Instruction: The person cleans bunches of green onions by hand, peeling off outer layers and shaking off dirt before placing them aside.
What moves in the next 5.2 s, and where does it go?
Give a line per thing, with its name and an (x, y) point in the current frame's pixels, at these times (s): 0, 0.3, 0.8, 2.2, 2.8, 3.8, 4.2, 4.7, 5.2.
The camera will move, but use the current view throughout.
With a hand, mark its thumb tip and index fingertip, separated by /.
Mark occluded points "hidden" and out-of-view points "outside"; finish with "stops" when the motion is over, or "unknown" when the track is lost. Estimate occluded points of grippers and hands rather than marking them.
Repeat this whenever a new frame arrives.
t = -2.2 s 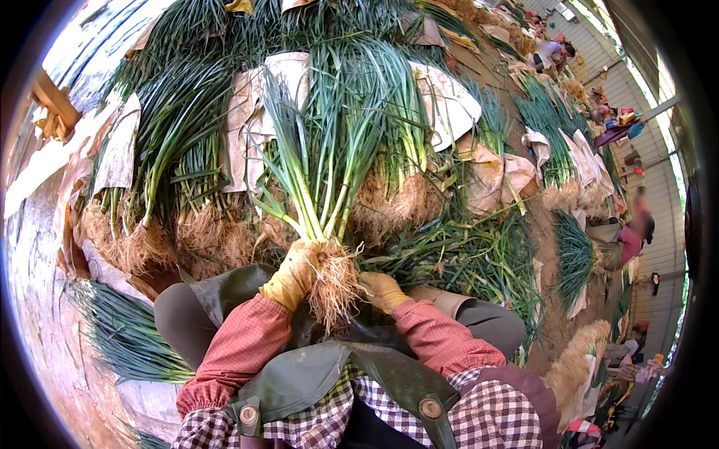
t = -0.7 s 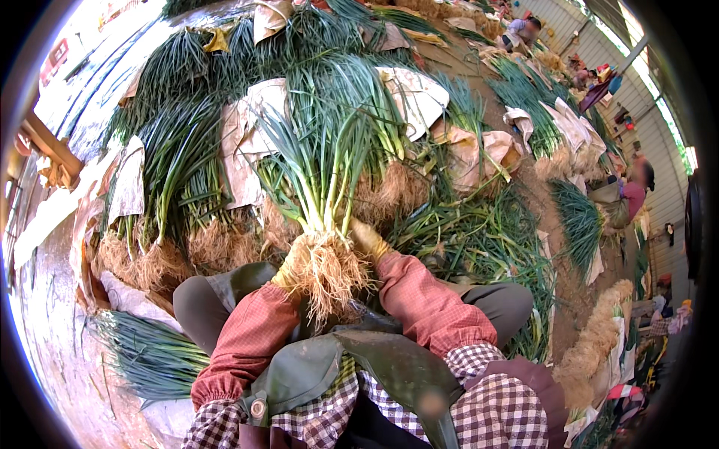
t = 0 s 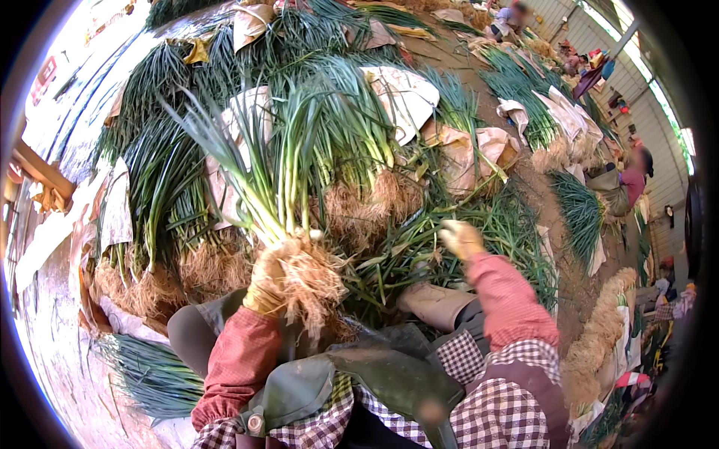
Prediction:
bunch of green onions: (279, 202) (297, 210) (306, 211) (304, 219) (303, 215) (289, 217) (302, 213) (299, 218) (294, 220)
loose green onion leaf: hidden hidden hidden hidden hidden hidden hidden (422, 156) (433, 195)
left hand: (291, 246)/(312, 238) (317, 261)/(327, 252) (317, 260)/(325, 255) (324, 265)/(333, 265) (329, 265)/(333, 264) (314, 265)/(324, 264) (334, 268)/(339, 268) (313, 262)/(322, 260) (305, 274)/(322, 273)
right hand: (445, 232)/(448, 225) (378, 181)/(386, 177) (352, 238)/(348, 244) (325, 222)/(333, 227) (325, 243)/(325, 247) (353, 207)/(355, 212) (329, 230)/(340, 237) (458, 186)/(441, 188) (308, 241)/(303, 246)

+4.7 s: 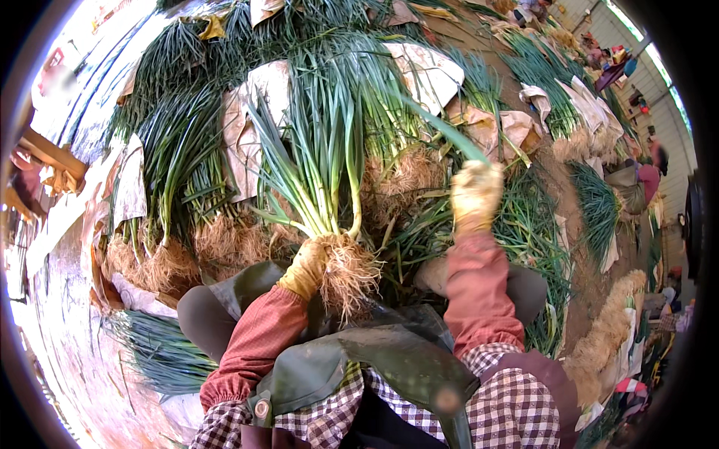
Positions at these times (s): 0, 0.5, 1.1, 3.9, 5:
bunch of green onions: (320, 191) (315, 192) (388, 164) (207, 369) hidden
loose green onion leaf: (447, 132) (457, 173) (457, 173) hidden hidden
left hand: (333, 236)/(342, 235) (325, 248)/(342, 248) (344, 234)/(363, 239) (233, 386)/(237, 390) (234, 115)/(239, 112)
right hand: (484, 166)/(466, 166) (329, 214)/(323, 220) (386, 134)/(364, 125) (353, 240)/(354, 224) (543, 259)/(543, 254)

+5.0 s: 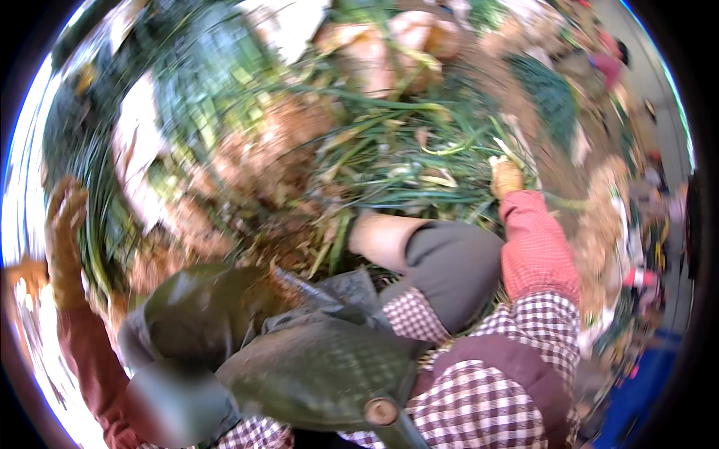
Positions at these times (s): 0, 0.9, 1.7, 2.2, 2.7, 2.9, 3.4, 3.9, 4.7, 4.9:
bunch of green onions: hidden hidden hidden hidden (247, 67) (243, 91) (251, 111) (226, 125) (229, 150) (229, 150)
left hand: (66, 203)/(77, 186) (179, 226)/(177, 211) (251, 243)/(254, 230) (219, 256)/(222, 239) (250, 243)/(253, 233) (250, 240)/(251, 232) (264, 248)/(266, 239) (226, 221)/(227, 212) (248, 222)/(256, 224) (249, 220)/(259, 222)
right hand: (495, 172)/(494, 165) (498, 237)/(512, 209) (248, 72)/(241, 72) (276, 124)/(287, 100) (274, 77)/(283, 70) (271, 106)/(269, 106) (335, 115)/(337, 107) (237, 170)/(238, 172) (243, 200)/(249, 205) (250, 196)/(255, 204)

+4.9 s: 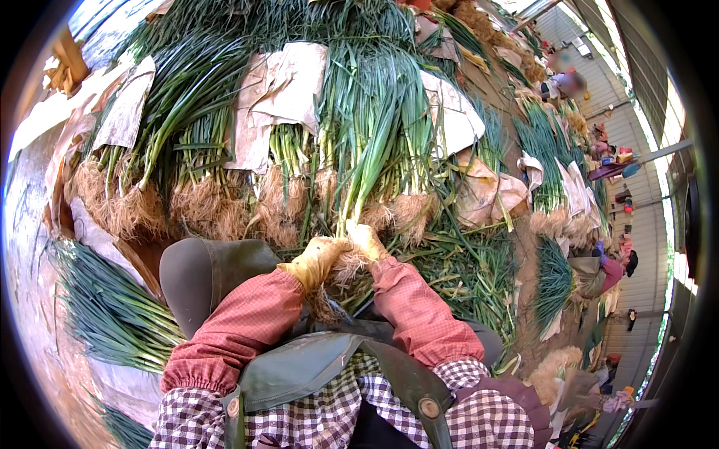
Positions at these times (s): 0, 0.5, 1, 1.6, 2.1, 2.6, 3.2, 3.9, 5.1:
left hand: (351, 243)/(352, 249) (339, 226)/(338, 221) (352, 237)/(345, 226) (341, 247)/(334, 238) (323, 229)/(324, 229) (336, 228)/(344, 235) (334, 243)/(329, 240) (336, 229)/(335, 234) (347, 252)/(342, 244)
right hand: (344, 222)/(341, 231) (340, 209)/(342, 223) (384, 178)/(397, 166) (465, 206)/(461, 202) (331, 239)/(330, 234) (363, 194)/(349, 194) (346, 279)/(350, 283) (356, 223)/(351, 224) (359, 213)/(352, 222)

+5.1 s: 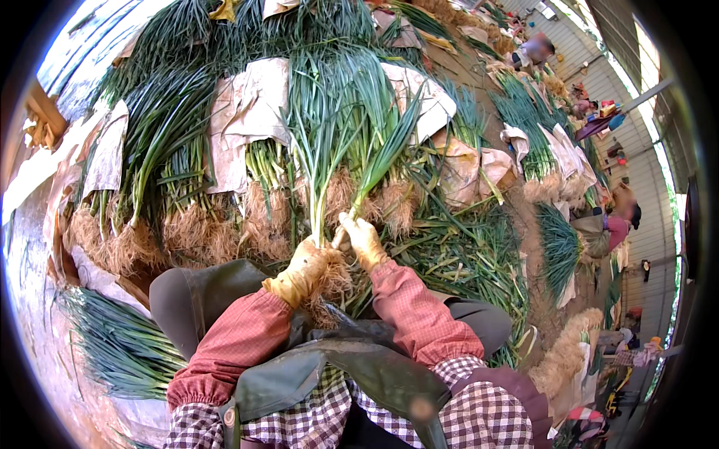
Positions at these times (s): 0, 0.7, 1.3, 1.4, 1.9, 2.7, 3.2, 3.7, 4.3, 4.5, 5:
bunch of green onions: (335, 185) (339, 183) (321, 182) (320, 182) (312, 187) (283, 180) (297, 190) (308, 183) (308, 197) stops
left hand: (338, 253)/(333, 247) (338, 245)/(336, 238) (326, 244)/(327, 238) (327, 244)/(327, 244) (321, 242)/(318, 239) (305, 237)/(303, 223) (315, 239)/(315, 236) (311, 242)/(316, 237) (322, 255)/(318, 250) (323, 250)/(320, 248) (321, 248)/(325, 249)
right hand: (346, 214)/(340, 224) (340, 220)/(337, 226) (386, 218)/(393, 211) (359, 209)/(364, 205) (345, 227)/(342, 227) (413, 229)/(413, 232) (325, 244)/(317, 239) (334, 213)/(327, 215) (344, 218)/(341, 223) (339, 280)/(338, 277) (340, 244)/(331, 241)

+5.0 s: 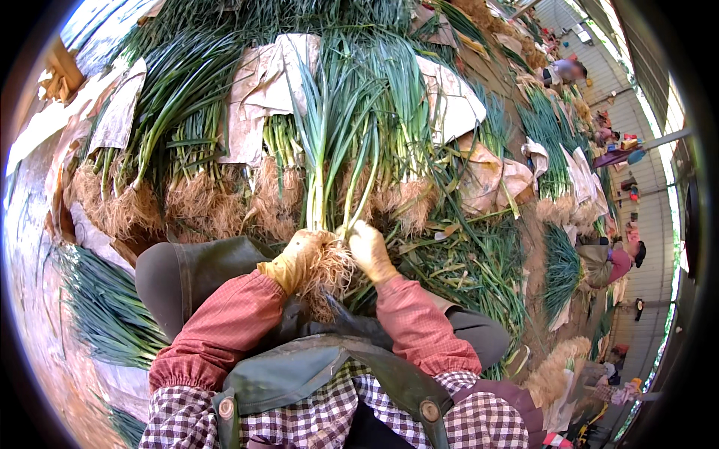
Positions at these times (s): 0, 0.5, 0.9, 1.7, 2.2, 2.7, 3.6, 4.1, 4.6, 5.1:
bunch of green onions: (328, 180) (335, 176) (378, 182) (328, 169) (323, 173) (328, 167) (314, 160) (330, 171) (330, 173) (327, 162)
left hand: (329, 235)/(332, 237) (345, 248)/(347, 249) (356, 285)/(373, 263) (329, 247)/(334, 245) (332, 241)/(331, 243) (331, 233)/(338, 233) (325, 229)/(329, 223) (328, 232)/(330, 235) (329, 236)/(327, 239) (324, 216)/(328, 219)
right hand: (349, 234)/(340, 229) (370, 248)/(369, 238) (427, 97)/(388, 101) (349, 224)/(341, 230) (339, 228)/(340, 224) (385, 240)/(378, 242) (405, 178)/(404, 180) (374, 213)/(377, 216) (365, 189)/(383, 167) (356, 273)/(355, 271)

